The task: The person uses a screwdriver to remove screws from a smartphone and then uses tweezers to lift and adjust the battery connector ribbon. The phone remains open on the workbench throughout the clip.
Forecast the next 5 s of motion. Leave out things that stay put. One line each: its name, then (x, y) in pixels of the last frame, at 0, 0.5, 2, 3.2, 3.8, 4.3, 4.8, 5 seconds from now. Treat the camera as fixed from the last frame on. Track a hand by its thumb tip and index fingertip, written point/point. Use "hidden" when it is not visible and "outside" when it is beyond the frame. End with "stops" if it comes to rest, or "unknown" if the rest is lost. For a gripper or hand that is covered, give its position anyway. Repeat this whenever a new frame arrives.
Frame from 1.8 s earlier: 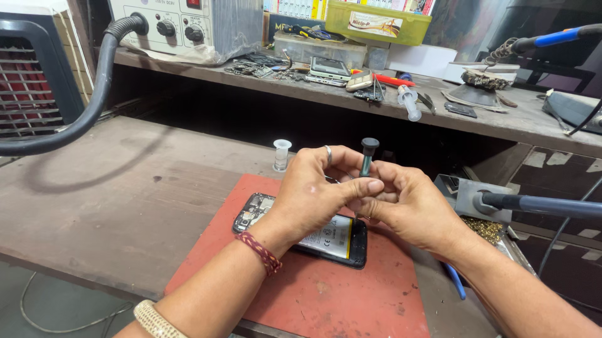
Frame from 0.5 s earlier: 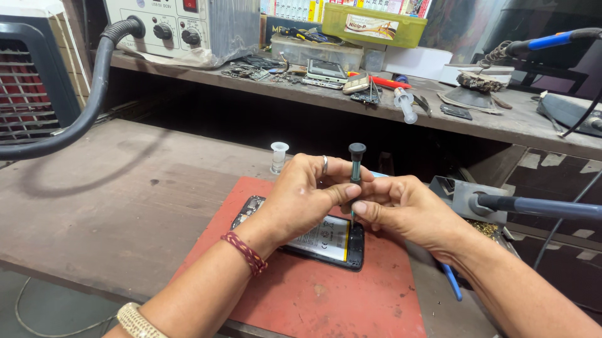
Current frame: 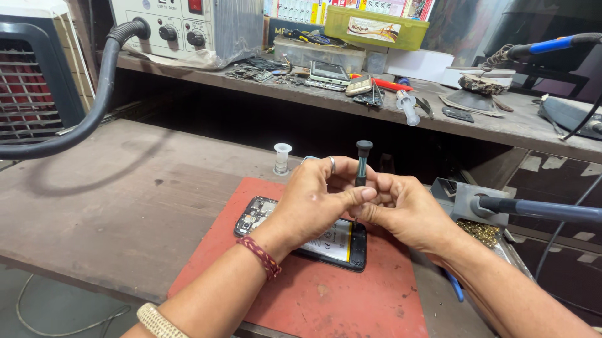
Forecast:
left hand: (370, 193)/(374, 181) (360, 190)/(376, 176) (369, 191)/(367, 179) (365, 190)/(373, 169) (363, 186)/(372, 179) (369, 190)/(361, 184) (373, 192)/(374, 182) (366, 191)/(375, 180)
right hand: (352, 207)/(344, 189) (351, 214)/(345, 204) (349, 222)/(341, 208) (355, 214)/(346, 208) (355, 213)/(344, 212) (354, 217)/(344, 208) (360, 207)/(351, 203) (358, 212)/(347, 206)

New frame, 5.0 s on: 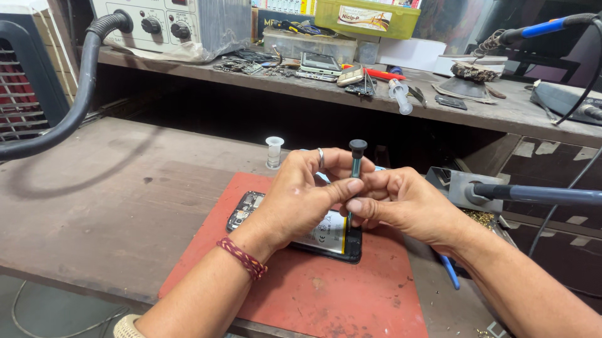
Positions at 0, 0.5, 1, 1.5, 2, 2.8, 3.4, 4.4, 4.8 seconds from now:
black and teal precision screwdriver: (354, 183) (354, 182) (356, 181) (373, 166) (377, 164) (387, 182) (393, 186) (363, 181) (357, 184)
left hand: (361, 183)/(369, 172) (367, 188)/(362, 134) (353, 178)/(360, 122) (348, 186)/(355, 160) (332, 155)/(325, 157) (410, 274)/(416, 277) (407, 275)/(408, 274) (353, 226)/(345, 225) (351, 248)/(346, 244)
right hand: (353, 205)/(342, 200) (351, 208)/(340, 202) (354, 204)/(337, 180) (369, 177)/(364, 180) (373, 177)/(370, 182) (387, 194)/(389, 196) (393, 197)/(394, 201) (366, 196)/(367, 201) (359, 199)/(359, 202)

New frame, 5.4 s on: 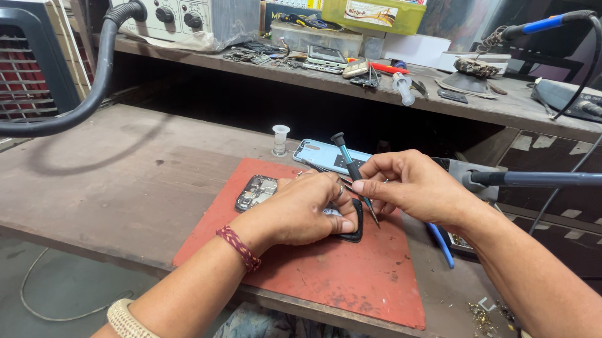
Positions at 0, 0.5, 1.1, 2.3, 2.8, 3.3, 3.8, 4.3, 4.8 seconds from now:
left hand: (351, 230)/(346, 231) (344, 234)/(344, 233) (344, 231)/(343, 230) (338, 229)/(343, 231) (338, 229)/(346, 233) (346, 226)/(347, 226) (344, 232)/(345, 232) (339, 233)/(348, 229) (344, 234)/(350, 227)

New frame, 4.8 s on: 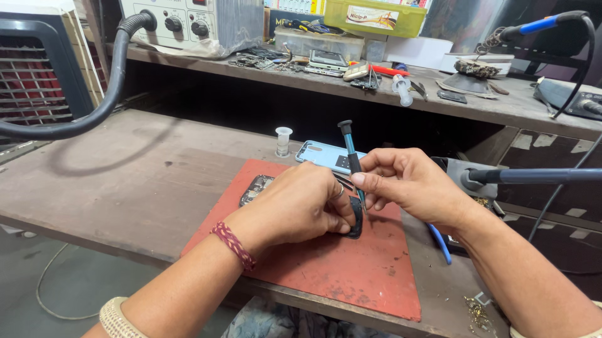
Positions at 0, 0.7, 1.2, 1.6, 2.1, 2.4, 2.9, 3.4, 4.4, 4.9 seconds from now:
black and teal precision screwdriver: (356, 167) (351, 175) (350, 176) (350, 177) (348, 177) (348, 176) (347, 177) (348, 178) (357, 179) (359, 181)
left hand: (343, 230)/(349, 223) (337, 226)/(340, 215) (335, 226)/(340, 215) (335, 224)/(340, 214) (337, 224)/(340, 216) (338, 226)/(341, 217) (350, 214)/(321, 199) (361, 153)/(348, 135) (372, 168)/(364, 145) (366, 166)/(379, 131)
right hand: (356, 181)/(350, 181) (349, 189)/(345, 189) (347, 191)/(343, 189) (347, 192)/(343, 191) (347, 192)/(341, 190) (347, 192)/(342, 189) (347, 192)/(343, 190) (347, 196)/(339, 179) (353, 199)/(345, 193) (358, 197)/(349, 192)

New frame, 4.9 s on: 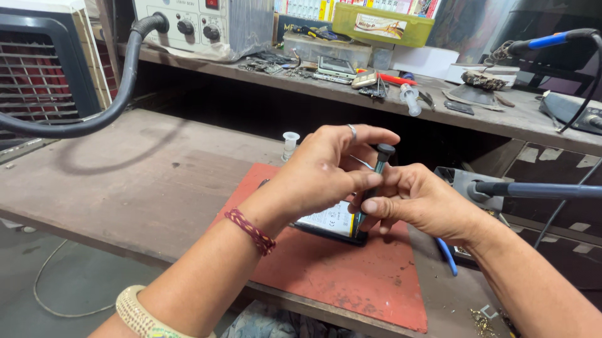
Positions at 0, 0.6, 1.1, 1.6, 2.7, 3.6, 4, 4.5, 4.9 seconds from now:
left hand: (379, 176)/(393, 141) (371, 183)/(386, 157) (373, 183)/(364, 169) (376, 184)/(380, 171) (377, 197)/(386, 178) (384, 195)/(394, 157) (378, 195)/(403, 149) (377, 195)/(394, 139) (378, 194)/(403, 141)
right hand: (368, 206)/(359, 200) (368, 205)/(356, 202) (367, 205)/(359, 202) (369, 209)/(361, 208) (368, 213)/(357, 208) (364, 213)/(369, 205) (371, 211)/(361, 207) (367, 213)/(370, 202) (374, 209)/(370, 208)

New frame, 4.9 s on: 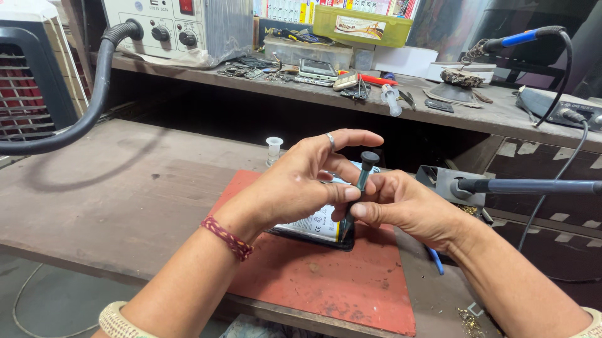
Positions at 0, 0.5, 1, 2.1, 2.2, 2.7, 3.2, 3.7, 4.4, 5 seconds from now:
left hand: (357, 196)/(380, 142) (364, 195)/(373, 141) (370, 195)/(375, 142) (371, 198)/(371, 141) (373, 199)/(376, 143) (366, 190)/(372, 135) (367, 195)/(373, 137) (371, 201)/(375, 141) (368, 192)/(386, 132) (360, 190)/(376, 128)
right hand: (355, 211)/(352, 210) (349, 215)/(345, 201) (354, 211)/(346, 202) (350, 217)/(352, 205) (351, 220)/(360, 206) (352, 211)/(346, 204) (356, 215)/(345, 210) (355, 216)/(349, 202) (354, 214)/(384, 202) (358, 208)/(345, 207)

